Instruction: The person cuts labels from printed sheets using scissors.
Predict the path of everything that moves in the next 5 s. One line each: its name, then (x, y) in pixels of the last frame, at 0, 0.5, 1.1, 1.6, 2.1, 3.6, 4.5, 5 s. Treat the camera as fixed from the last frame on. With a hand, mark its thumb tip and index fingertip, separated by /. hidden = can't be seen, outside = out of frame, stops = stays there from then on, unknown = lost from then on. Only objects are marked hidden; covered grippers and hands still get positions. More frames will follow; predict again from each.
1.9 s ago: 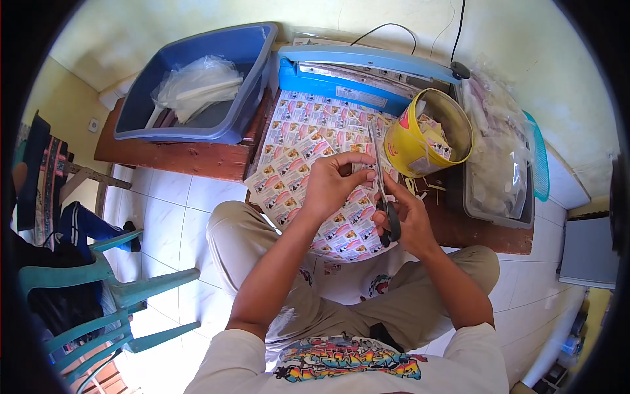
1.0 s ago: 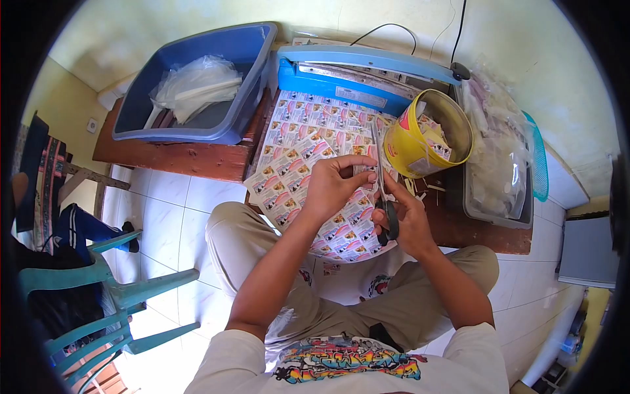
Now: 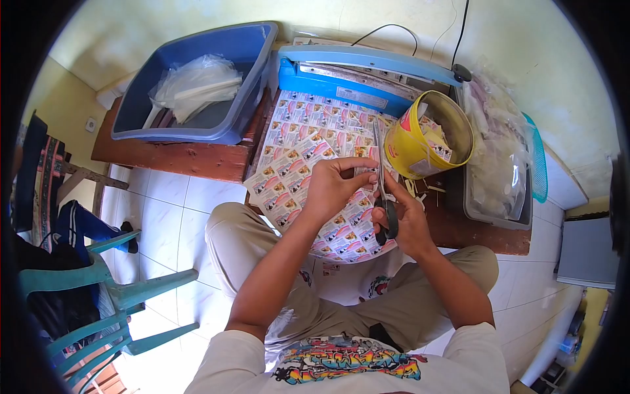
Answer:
black-handled scissors: (383, 195) (385, 184) (376, 190) (372, 198) (387, 229) (375, 187) stops
small stack of cut labels: (365, 175) (350, 164) (366, 156) (372, 168) (385, 184) (344, 144) (339, 137) (346, 138)
left hand: (370, 178)/(372, 165) (361, 166)/(360, 160) (367, 166)/(363, 151) (371, 176)/(367, 157) (381, 197)/(385, 169) (360, 143)/(356, 137) (352, 135)/(346, 129) (358, 138)/(353, 131)
right hand: (368, 214)/(381, 169) (371, 200)/(386, 161) (378, 209)/(377, 176) (379, 215)/(377, 186) (409, 193)/(404, 173) (375, 212)/(384, 177) (359, 204)/(374, 158) (359, 210)/(370, 159)

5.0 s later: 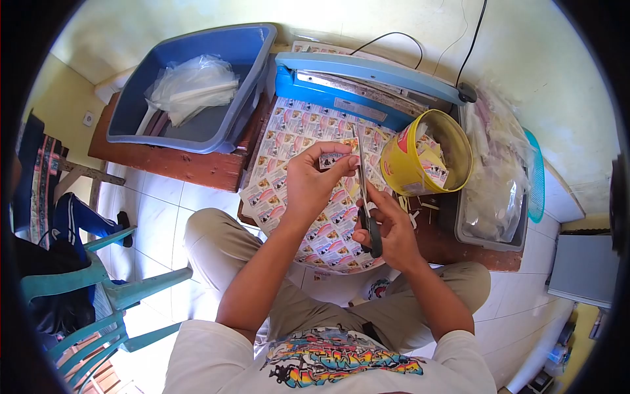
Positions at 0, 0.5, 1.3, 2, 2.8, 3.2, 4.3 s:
small stack of cut labels: (341, 160) (342, 161) (341, 162) (343, 164) (345, 166) (348, 169) (349, 171)
left hand: (353, 161)/(348, 152) (355, 163)/(350, 153) (355, 165)/(349, 154) (357, 167)/(352, 157) (360, 170)/(355, 159) (360, 172)/(358, 162) (361, 176)/(359, 165)

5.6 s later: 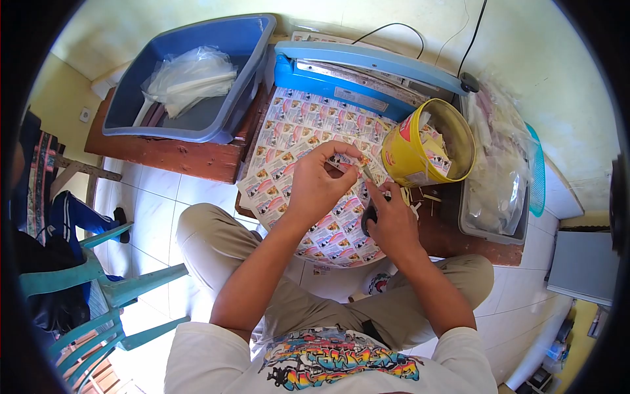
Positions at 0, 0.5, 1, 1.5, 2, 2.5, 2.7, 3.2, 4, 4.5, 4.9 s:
black-handled scissors: (373, 192) (370, 195) (371, 209) (371, 209) (371, 209) (372, 208) (371, 203) (376, 194) (369, 209) stops
small stack of cut labels: (346, 161) (349, 160) (361, 169) (369, 174) (358, 177) (350, 176) (353, 175) (344, 165) (345, 152) stops
left hand: (356, 172)/(355, 157) (356, 165)/(357, 152) (362, 172)/(366, 165) (373, 178)/(372, 171) (363, 179)/(362, 171) (358, 174)/(356, 168) (361, 177)/(358, 168) (354, 170)/(350, 160) (353, 165)/(349, 149) stops
right hand: (372, 223)/(371, 183) (367, 224)/(372, 188) (381, 189)/(382, 174) (379, 185)/(382, 175) (372, 189)/(376, 178) (371, 224)/(383, 190) (367, 225)/(376, 188) (372, 228)/(383, 182) (355, 246)/(368, 181) stops

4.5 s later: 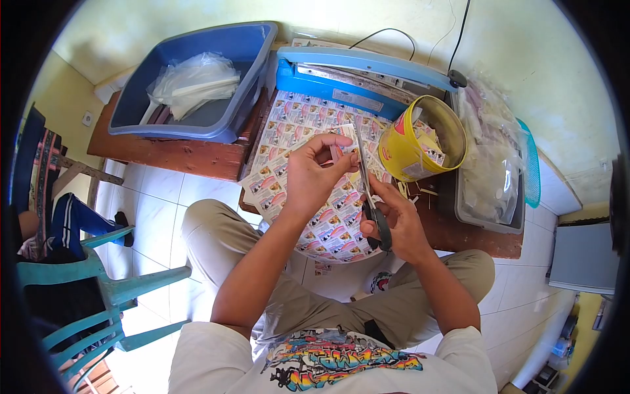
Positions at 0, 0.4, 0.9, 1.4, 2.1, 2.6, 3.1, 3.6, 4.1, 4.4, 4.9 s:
small stack of cut labels: (345, 145) (344, 146) (344, 146) (346, 148) (347, 149) (347, 150) (347, 149) (347, 149) (343, 146) (347, 144) (358, 149)
right hand: (357, 229)/(367, 170) (354, 229)/(366, 170) (353, 229)/(365, 171) (353, 227)/(365, 173) (356, 224)/(367, 171) (354, 223)/(367, 172) (353, 225)/(365, 172) (352, 225)/(364, 171) (366, 223)/(366, 182) (368, 219)/(363, 183) (365, 217)/(367, 183)

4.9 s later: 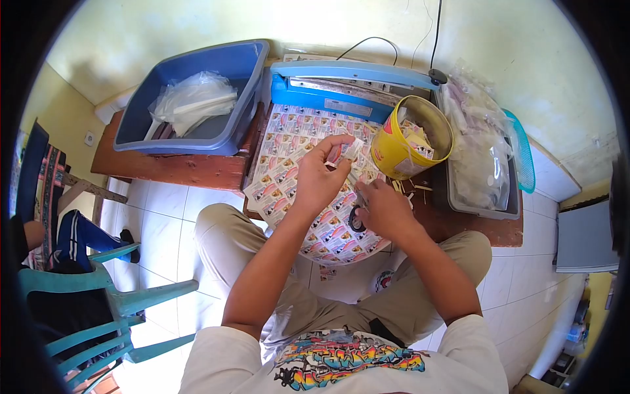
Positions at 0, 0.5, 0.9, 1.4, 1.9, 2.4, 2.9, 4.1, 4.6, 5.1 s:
small stack of cut labels: (350, 151) (395, 148) (420, 131) (413, 138) (413, 138) hidden hidden hidden hidden hidden
printed label sheet: (316, 203) (316, 203) (316, 203) (316, 203) (316, 203) (316, 203) (316, 200) (312, 197) (313, 192) (310, 187)
left hand: (345, 161)/(350, 142) (386, 159)/(405, 144) (413, 126)/(419, 114) (411, 121)/(408, 111) (404, 119)/(402, 109) (339, 136)/(336, 123) (314, 181)/(311, 170) (326, 199)/(321, 170) (321, 183)/(324, 161) (322, 196)/(318, 174)
right hand: (363, 215)/(362, 182) (416, 142)/(406, 133) (440, 134)/(439, 122) (436, 135)/(442, 123) (432, 138)/(440, 124) (367, 163)/(368, 143) (335, 195)/(335, 174) (338, 203)/(334, 179) stops

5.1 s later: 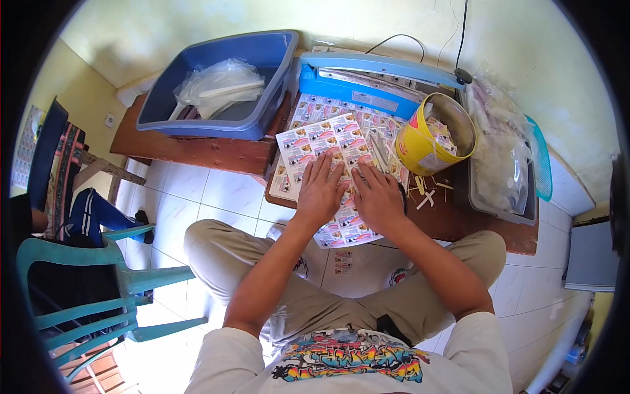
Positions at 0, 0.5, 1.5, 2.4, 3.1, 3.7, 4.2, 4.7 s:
black-handled scissors: (387, 171) (387, 171) (387, 171) (380, 176) (386, 179) (393, 203) (402, 231) (405, 241)
printed label sheet: (332, 178) (333, 176) (329, 164) (332, 154) (332, 153) (330, 152) (331, 145) (330, 143)
left hand: (345, 185)/(343, 163) (342, 184)/(338, 160) (347, 179)/(340, 156) (349, 177)/(342, 153) (360, 209)/(350, 168) (358, 217)/(349, 171) (365, 201)/(349, 160) (365, 197)/(350, 158)
right hand: (357, 196)/(356, 171) (355, 194)/(355, 169) (359, 197)/(357, 173) (378, 194)/(381, 169) (386, 195)/(392, 160) (383, 230)/(396, 192) (396, 258)/(403, 218) (399, 263)/(402, 227)

